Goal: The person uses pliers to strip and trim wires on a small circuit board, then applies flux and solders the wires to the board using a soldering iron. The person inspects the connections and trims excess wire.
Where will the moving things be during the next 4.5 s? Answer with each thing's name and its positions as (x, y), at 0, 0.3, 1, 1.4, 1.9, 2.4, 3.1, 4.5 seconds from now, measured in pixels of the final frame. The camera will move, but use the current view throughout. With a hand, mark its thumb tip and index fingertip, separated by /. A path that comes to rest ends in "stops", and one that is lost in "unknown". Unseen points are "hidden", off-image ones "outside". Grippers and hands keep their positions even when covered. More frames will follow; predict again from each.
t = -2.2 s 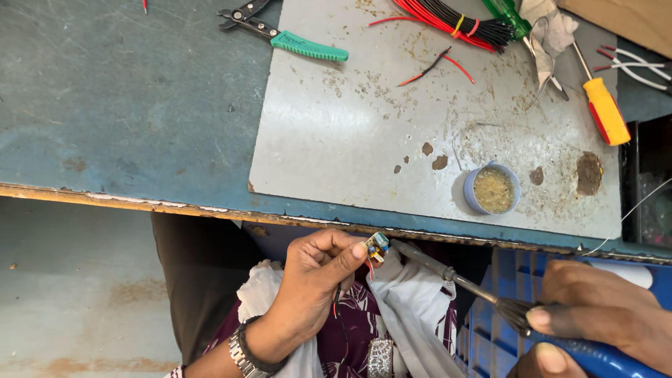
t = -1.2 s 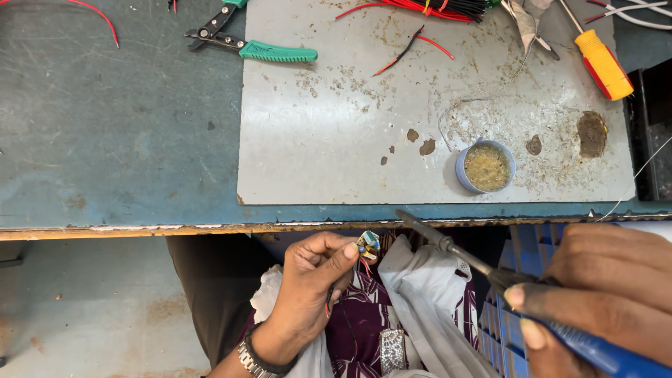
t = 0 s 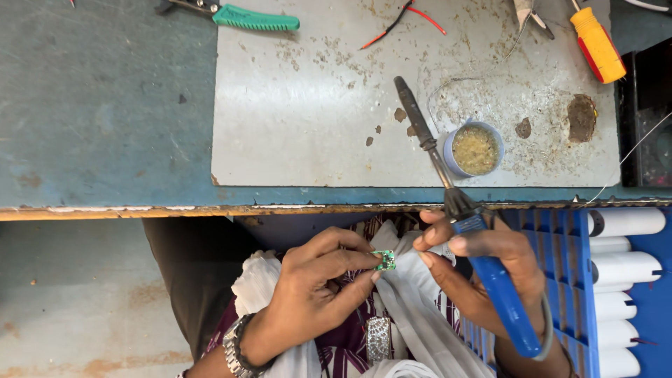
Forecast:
blue-handled soldering iron: (460, 208) (440, 219) (423, 226) (463, 219) (477, 216) (458, 226) (510, 244) (512, 304)
small green circuit board with wires: (383, 260) (386, 262) (390, 260) (387, 258) (386, 260) (385, 258) (377, 242) (358, 246)
left hand: (374, 276)/(377, 259) (379, 282)/(383, 267) (383, 288)/(378, 276) (385, 286)/(374, 277) (383, 288)/(374, 275) (382, 286)/(374, 271) (362, 243)/(365, 251) (339, 240)/(341, 251)
right hand: (426, 258)/(456, 236) (409, 259)/(433, 245) (400, 258)/(413, 248) (421, 249)/(437, 248) (436, 246)/(464, 248) (422, 262)/(449, 257) (511, 296)/(524, 253) (550, 329)/(542, 303)

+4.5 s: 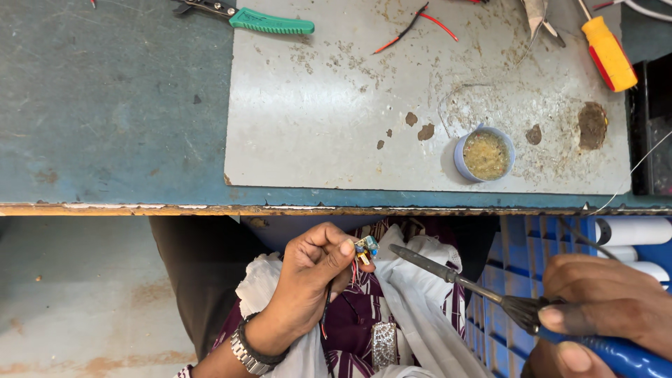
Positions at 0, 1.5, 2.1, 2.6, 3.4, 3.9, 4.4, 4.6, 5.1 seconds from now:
blue-handled soldering iron: (523, 311) (476, 303) (464, 311) (499, 251) (442, 229) (424, 237) (435, 235) (535, 258) outside
small green circuit board with wires: (365, 249) (348, 255) (346, 257) (359, 267) (393, 279) (393, 278) (385, 276) (377, 270) (357, 276)
left hand: (346, 242)/(348, 253) (332, 248)/(338, 252) (329, 253)/(336, 257) (346, 266)/(351, 260) (391, 299)/(373, 287) (394, 300)/(380, 284) (383, 300)/(378, 283) (379, 294)/(371, 276) (354, 287)/(347, 278)
right hand: (563, 337)/(555, 310) (492, 335)/(487, 309) (461, 334)/(462, 311) (518, 293)/(524, 257) (421, 284)/(439, 263) (408, 284)/(418, 266) (449, 288)/(464, 270) outside outside

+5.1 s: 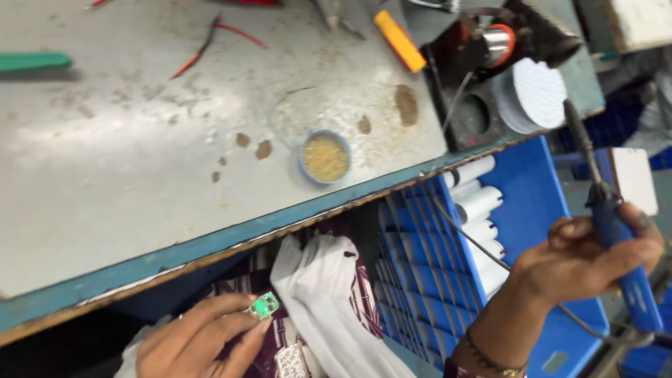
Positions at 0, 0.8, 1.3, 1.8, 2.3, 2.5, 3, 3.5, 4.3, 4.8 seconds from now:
small green circuit board with wires: (264, 306) (281, 309) (291, 308) (293, 308) (289, 308) (288, 306) (296, 296) (297, 307) (278, 305) (283, 303)
left hand: (265, 318)/(253, 313) (284, 322)/(267, 304) (283, 314)/(276, 282) (287, 316)/(279, 288) (281, 316)/(282, 301) (286, 322)/(281, 309) (289, 325)/(281, 312) (296, 332)/(283, 307) (285, 322)/(269, 306) (287, 325)/(271, 308)
right hand: (651, 251)/(619, 214) (517, 137)/(512, 142) (315, 304)/(307, 293) (316, 308)/(309, 297) (319, 292)/(313, 283) (321, 286)/(319, 276) (318, 290)/(319, 289) (312, 295)/(313, 292) (321, 274)/(323, 269) (295, 294)/(297, 288)

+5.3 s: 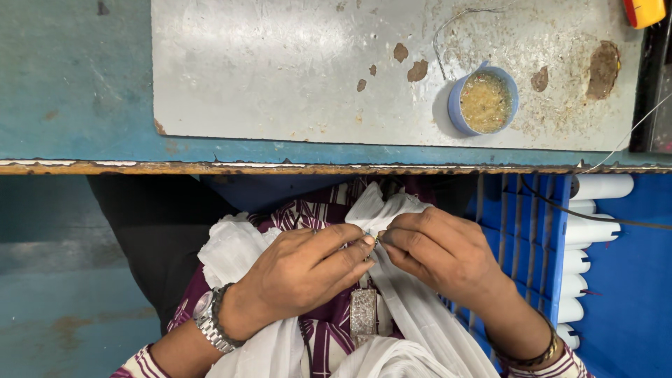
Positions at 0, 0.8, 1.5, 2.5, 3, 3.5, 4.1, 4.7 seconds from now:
small green circuit board with wires: (374, 243) (366, 242) (358, 232) (290, 174) hidden hidden (247, 207) (257, 188)
left hand: (369, 270)/(365, 244) (364, 262)/(357, 234) (352, 250)/(350, 226) (275, 188)/(282, 165) unknown
right hand: (387, 247)/(392, 233) (401, 220)/(409, 217) (407, 225)/(399, 229) (329, 151)/(317, 104) (355, 133)/(333, 101) (327, 141)/(307, 97) (345, 205)/(343, 176) (434, 197)/(415, 154)

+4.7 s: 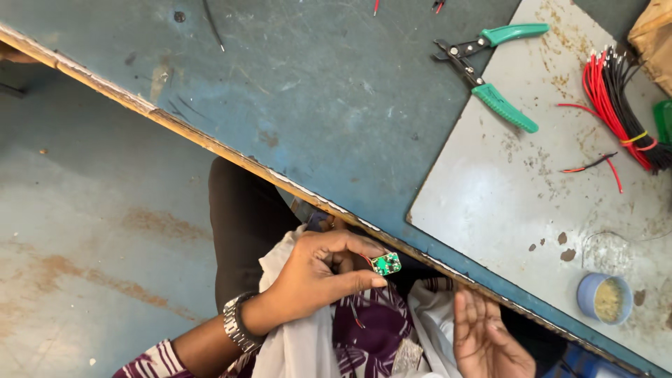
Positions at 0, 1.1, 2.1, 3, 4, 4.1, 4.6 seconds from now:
small green circuit board with wires: (386, 264) (447, 300) (441, 281) (443, 286) (441, 287) stops
left hand: (375, 281)/(377, 259) (448, 277)/(446, 291) (390, 274)/(390, 274) (391, 269)/(395, 274) stops
right hand: (492, 330)/(480, 283) (440, 323)/(451, 271) (428, 295)/(453, 274) (440, 301)/(451, 273) (445, 301)/(439, 272) (446, 301)/(438, 272) (444, 301)/(433, 274)

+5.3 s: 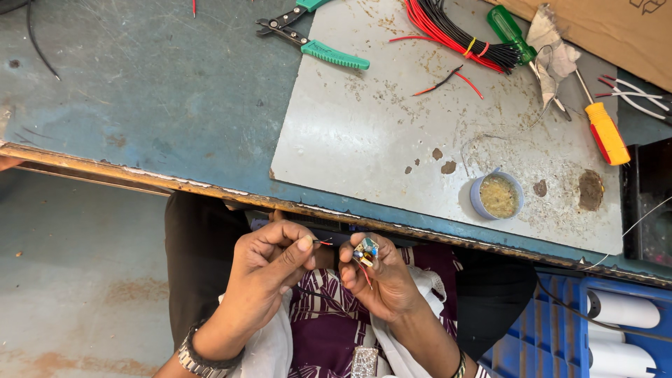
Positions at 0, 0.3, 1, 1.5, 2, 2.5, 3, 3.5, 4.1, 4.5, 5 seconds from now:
small green circuit board with wires: (365, 252) (365, 252) (360, 255) (352, 258) (347, 259) (347, 259) (346, 259) (347, 258) (347, 260) (342, 259) (337, 259)
left hand: (302, 241)/(312, 244) (302, 240)/(312, 245) (303, 241)/(312, 245) (303, 240)/(311, 245) (304, 241)/(312, 244) (303, 242)/(311, 245) (305, 241)/(313, 244) (305, 241)/(313, 243) (261, 243)/(265, 237) (295, 250)/(304, 242) (304, 259)/(318, 256)
right hand: (373, 261)/(356, 240) (371, 262)/(356, 241) (364, 263)/(349, 238) (351, 271)/(356, 243) (348, 271)/(355, 247) (347, 271)/(354, 247) (347, 271)/(353, 247) (349, 271)/(356, 248) (348, 273)/(358, 239) (344, 272)/(353, 237) (338, 272)/(343, 245)

